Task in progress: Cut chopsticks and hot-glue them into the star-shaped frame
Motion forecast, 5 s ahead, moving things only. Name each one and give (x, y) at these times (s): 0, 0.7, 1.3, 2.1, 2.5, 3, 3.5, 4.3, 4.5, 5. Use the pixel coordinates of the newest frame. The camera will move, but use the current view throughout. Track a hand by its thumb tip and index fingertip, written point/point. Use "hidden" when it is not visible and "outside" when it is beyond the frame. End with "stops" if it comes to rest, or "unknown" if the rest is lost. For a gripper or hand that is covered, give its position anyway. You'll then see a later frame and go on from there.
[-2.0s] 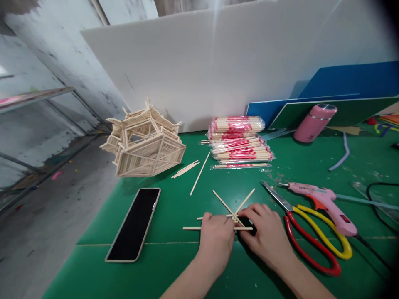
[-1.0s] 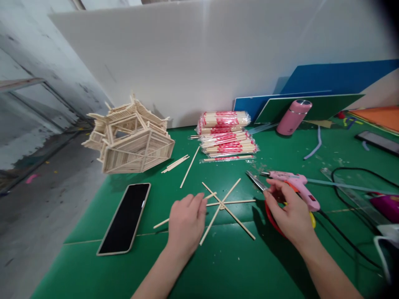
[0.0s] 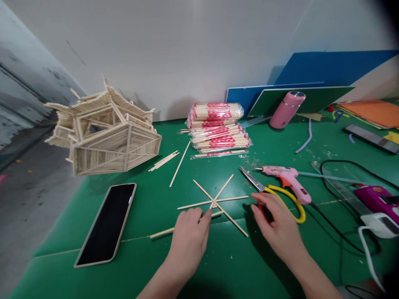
wooden chopstick: (186, 225) (189, 214) stops
left hand: (207, 219)/(211, 213) (206, 212)/(209, 211) stops
right hand: (256, 208)/(253, 196) (223, 210)/(216, 206) (225, 212)/(218, 203) (226, 210)/(220, 206) stops

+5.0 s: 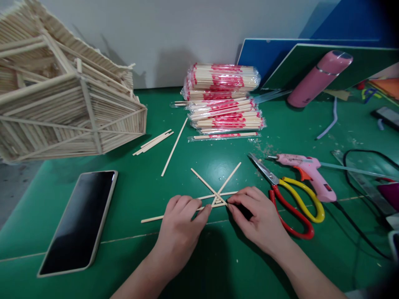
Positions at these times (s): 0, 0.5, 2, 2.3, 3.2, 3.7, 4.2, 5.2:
left hand: (205, 213)/(212, 209) (205, 212)/(213, 208) (208, 213)/(213, 208) (209, 213)/(214, 207) (207, 212)/(215, 207) (211, 207)/(216, 207) stops

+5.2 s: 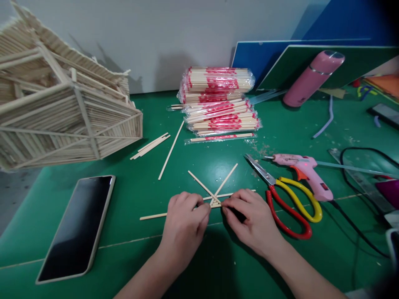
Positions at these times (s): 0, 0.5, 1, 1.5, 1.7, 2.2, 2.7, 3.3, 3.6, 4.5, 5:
wooden chopstick: (181, 212) (181, 212) (175, 220) (162, 236) (165, 249) (176, 251) (191, 244) (196, 241) (199, 244) (201, 251) (201, 247)
red and yellow scissors: (279, 191) (279, 191) (279, 191) (279, 191) (278, 191) (305, 204) (266, 233) (259, 243) stops
left hand: (207, 209)/(212, 212) (207, 209)/(212, 212) (203, 209)/(209, 208) (193, 218)/(197, 217) (193, 226)/(194, 223) (193, 227)/(192, 220) (210, 218)/(210, 214) (221, 222)/(219, 216) (224, 230)/(225, 228) (228, 238)/(232, 241) (228, 235)/(229, 235)
right hand: (227, 209)/(220, 207) (228, 209)/(221, 207) (246, 203)/(241, 195) (295, 202)/(291, 191) (293, 198)/(290, 192) (317, 213)/(294, 197) (271, 282)/(258, 217) (267, 285)/(258, 241) (261, 277)/(252, 228) (257, 270)/(254, 221) (256, 275)/(253, 221)

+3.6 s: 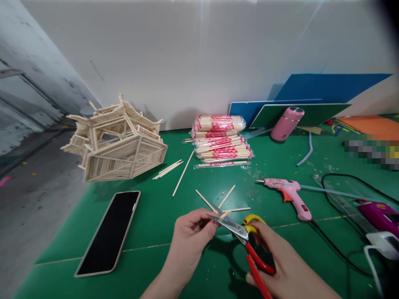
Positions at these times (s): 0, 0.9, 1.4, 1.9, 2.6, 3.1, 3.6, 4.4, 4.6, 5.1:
wooden chopstick: (205, 230) (207, 234) (206, 234) (207, 235) (204, 235) (204, 244) (206, 241) (203, 244) (202, 245) (207, 241)
red and yellow scissors: (249, 243) (250, 245) (251, 247) (251, 248) (250, 249) (248, 250) (250, 247) (251, 253) (249, 250) (252, 249)
left hand: (221, 222)/(222, 222) (224, 227)/(226, 229) (224, 226)/(225, 228) (224, 230)/(228, 231) (220, 226)/(222, 236) (220, 234)/(227, 240) (220, 236)/(230, 237) (217, 237)/(227, 246) (217, 239)/(227, 246) (222, 235)/(232, 247)
right hand: (251, 271)/(244, 230) (249, 268)/(247, 229) (249, 272)/(247, 230) (247, 274)/(247, 234) (250, 270)/(240, 243) (247, 270)/(242, 241) (248, 269)/(245, 236) (253, 271)/(248, 251) (245, 272)/(246, 248) (244, 266)/(245, 240)

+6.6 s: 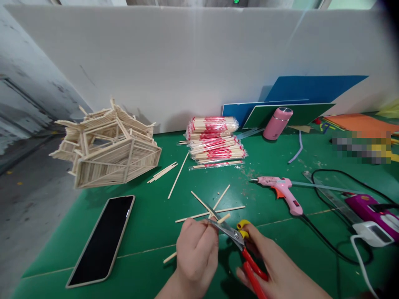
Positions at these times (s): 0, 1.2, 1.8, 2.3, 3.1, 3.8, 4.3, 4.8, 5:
wooden chopstick: (198, 238) (201, 241) (203, 243) (203, 243) (203, 243) (204, 248) stops
red and yellow scissors: (245, 248) (248, 251) (250, 253) (249, 252) (248, 250) (249, 252) (250, 257) stops
left hand: (211, 231)/(221, 239) (215, 234)/(224, 245) (216, 237)/(223, 250) (217, 238)/(222, 254) (216, 238)/(225, 244) (216, 243)/(225, 246) (216, 240)/(222, 247) (217, 243)/(224, 251) (218, 241)/(225, 248)
right hand: (241, 272)/(238, 247) (246, 272)/(247, 253) (250, 269)/(248, 254) (250, 271)/(250, 254) (244, 271)/(247, 255) (245, 275)/(247, 248) (247, 272)/(249, 261) (243, 275)/(246, 254) (247, 273)/(251, 262)

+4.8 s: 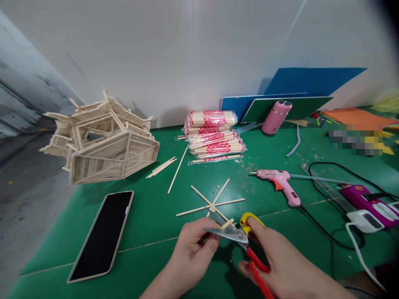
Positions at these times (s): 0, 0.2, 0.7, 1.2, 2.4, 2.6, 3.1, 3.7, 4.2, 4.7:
wooden chopstick: (205, 241) (206, 240) (207, 242) (208, 244) (204, 236) (203, 238) (205, 245) (208, 245) (211, 251) (210, 249)
red and yellow scissors: (248, 244) (250, 246) (250, 242) (252, 246) (248, 240) (247, 242) (250, 246) (251, 248) (255, 254) (253, 253)
left hand: (219, 234)/(226, 241) (220, 232)/(228, 239) (227, 234)/(228, 242) (226, 235)/(225, 245) (217, 231)/(227, 231) (216, 233)/(226, 229) (217, 241)/(229, 240) (218, 241)/(230, 246) (222, 247)/(234, 249) (221, 247)/(234, 246)
right hand: (244, 263)/(247, 243) (249, 262)/(252, 251) (247, 263)/(249, 239) (253, 264)/(252, 251) (242, 263)/(241, 233) (243, 264)/(242, 238) (246, 270)/(242, 237) (248, 270)/(243, 242) (255, 276)/(248, 252) (252, 277)/(244, 245)

